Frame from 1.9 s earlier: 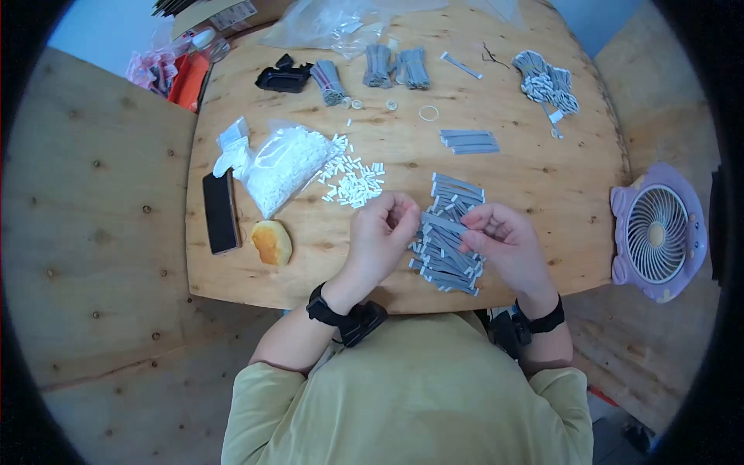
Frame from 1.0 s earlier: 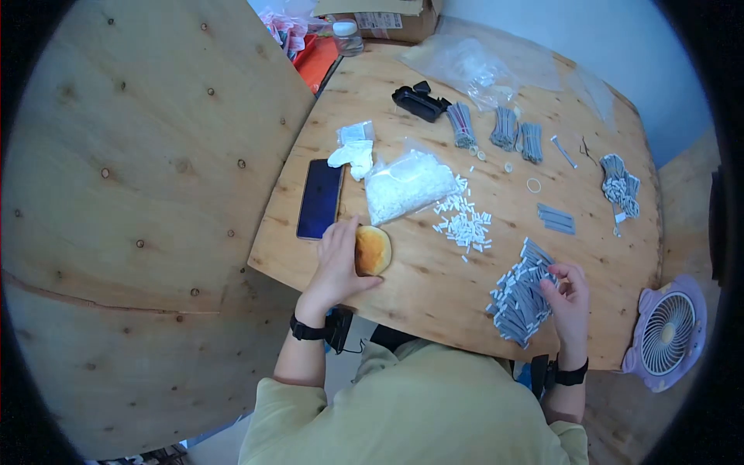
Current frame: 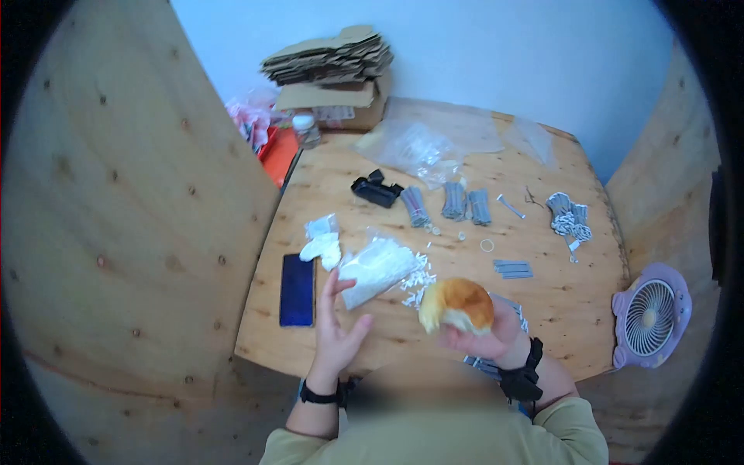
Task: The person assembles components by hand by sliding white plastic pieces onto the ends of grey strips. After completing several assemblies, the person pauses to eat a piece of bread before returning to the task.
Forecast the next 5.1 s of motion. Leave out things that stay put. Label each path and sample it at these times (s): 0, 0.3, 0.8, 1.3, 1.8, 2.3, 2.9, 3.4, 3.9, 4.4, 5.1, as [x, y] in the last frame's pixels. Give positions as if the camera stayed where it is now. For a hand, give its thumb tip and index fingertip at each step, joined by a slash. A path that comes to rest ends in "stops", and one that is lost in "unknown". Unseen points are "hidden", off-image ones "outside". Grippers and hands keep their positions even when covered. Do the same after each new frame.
golden bread bun: [458, 306] [499, 415] [526, 407] [515, 396] [481, 387] [411, 313] [379, 327] [394, 319] stops
crumpled white tissue: [322, 249] [322, 249] [322, 249] [322, 249] [332, 248] [323, 246] [322, 300] [419, 339] [448, 337] [333, 282] [342, 286]
left hand: [372, 317]/[336, 273] [355, 319]/[330, 288] [341, 299]/[332, 279] [326, 261]/[318, 248] [333, 266]/[330, 249] [323, 259]/[320, 248] [315, 307]/[319, 299] [409, 335]/[412, 327] [442, 319]/[443, 309] [330, 273]/[326, 264] [460, 308]/[461, 302]
right hand: [487, 305]/[444, 300] [518, 382]/[428, 403] [528, 399]/[465, 444] [518, 384]/[421, 417] [482, 359]/[410, 360] [423, 314]/[404, 303] [393, 327]/[395, 311] [435, 336]/[431, 322] [480, 330]/[479, 320] [525, 273]/[525, 274] [522, 270]/[521, 265]

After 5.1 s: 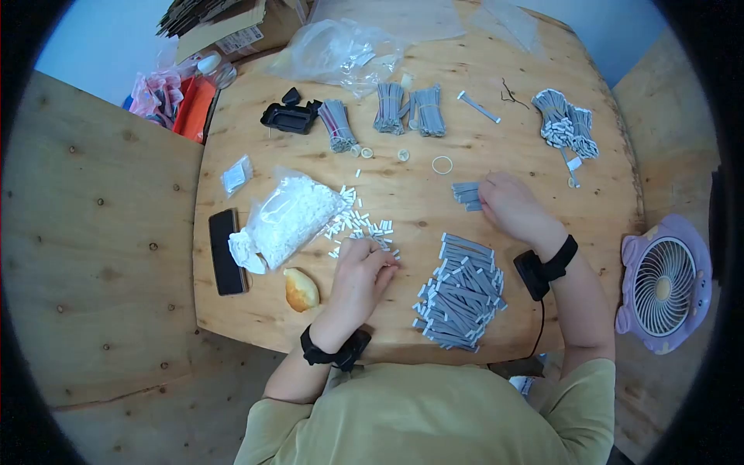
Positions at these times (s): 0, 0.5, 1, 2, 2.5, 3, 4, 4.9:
grey fabric strip: [474, 203] [490, 258] [463, 296] [468, 321] [467, 325] [465, 331] stops
small white plastic piece: hidden hidden [420, 300] hidden hidden hidden [456, 335] [457, 336]
left hand: [392, 269]/[391, 261] [396, 260]/[396, 254] [411, 304]/[419, 294] [452, 327]/[459, 321] [455, 326]/[460, 323] [451, 325]/[456, 325] [446, 333]/[460, 327] [447, 341]/[459, 327]
right hand: [491, 205]/[490, 197] [497, 266]/[505, 261] [470, 308]/[467, 296] [475, 332]/[476, 326] [474, 337]/[476, 332] [470, 338]/[471, 330] [465, 348]/[471, 344] [466, 343]/[469, 341]

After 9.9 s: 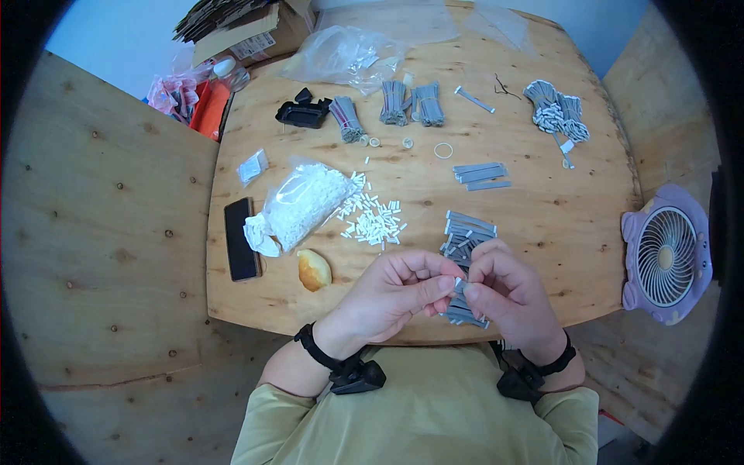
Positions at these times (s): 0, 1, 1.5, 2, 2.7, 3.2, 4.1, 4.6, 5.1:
golden bread bun: [314, 270] [314, 270] [314, 270] [307, 258] [295, 236] [322, 375] [332, 430] [352, 227] [360, 245]
grey fabric strip: [464, 286] [449, 291] [448, 276] [452, 269] [446, 266] [462, 264] [470, 261] stops
small white plastic piece: [458, 282] [445, 288] [445, 279] [444, 271] hidden hidden hidden [466, 258] [461, 257]
left hand: [446, 282]/[457, 275] [432, 298]/[447, 281] [298, 261]/[300, 252] [313, 274]/[323, 261] [265, 220]/[287, 207] [278, 331]/[326, 340] [295, 423]/[362, 453] [324, 252]/[340, 230] [328, 259]/[326, 240]
right hand: [471, 292]/[476, 289] [454, 294]/[458, 294] [450, 283]/[457, 283] [455, 280]/[461, 278] [451, 272]/[457, 272] [465, 270]/[471, 270] [472, 267]/[477, 269] stops

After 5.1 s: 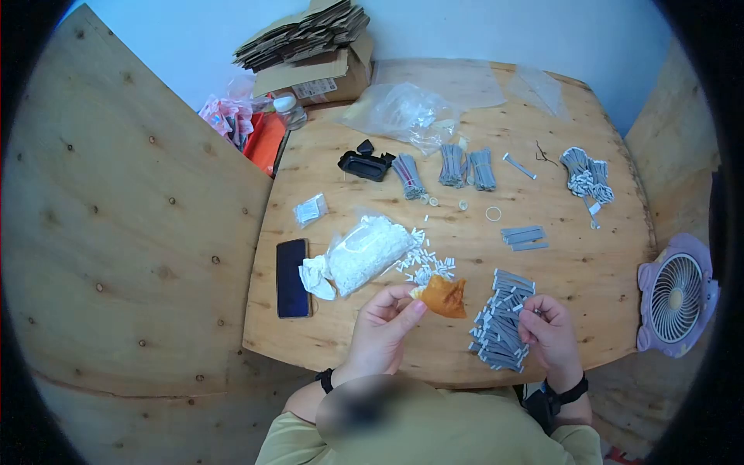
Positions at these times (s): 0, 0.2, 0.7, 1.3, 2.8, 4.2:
golden bread bun: [442, 296] [461, 343] [483, 438] hidden hidden hidden
small white plastic piece: [517, 308] [518, 307] [523, 309] [523, 309] [510, 322] hidden
left hand: [420, 307]/[419, 291] [431, 344]/[441, 331] [448, 428]/[470, 415] outside/[478, 464] [496, 320]/[492, 321] [433, 314]/[428, 305]

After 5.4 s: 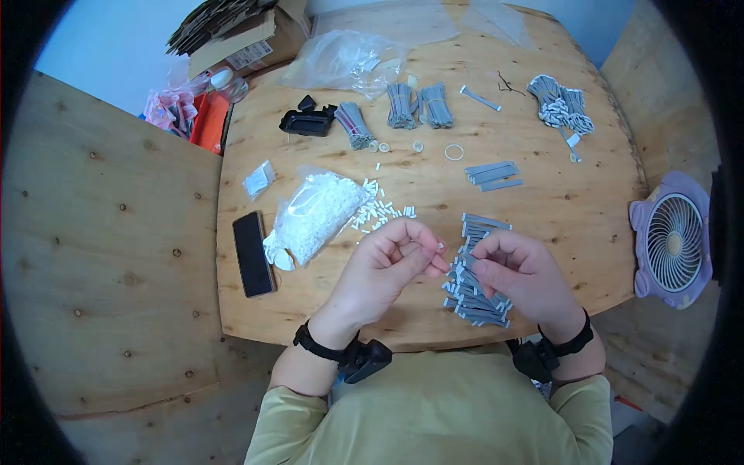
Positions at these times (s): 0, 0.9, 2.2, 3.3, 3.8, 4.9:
grey fabric strip: [470, 260] [481, 268] [484, 279] [486, 303] [489, 300] [486, 290]
small white plastic piece: [441, 246] hidden hidden [481, 296] [481, 296] [479, 288]
left hand: [432, 251]/[437, 238] [465, 265]/[472, 263] [469, 277]/[477, 272] [466, 292]/[478, 286] [468, 295]/[480, 289] [470, 299]/[478, 282]
right hand: [478, 269]/[477, 263] [490, 272]/[487, 272] [490, 287]/[490, 284] [492, 303]/[495, 304] [493, 304]/[495, 305] [490, 298]/[489, 295]

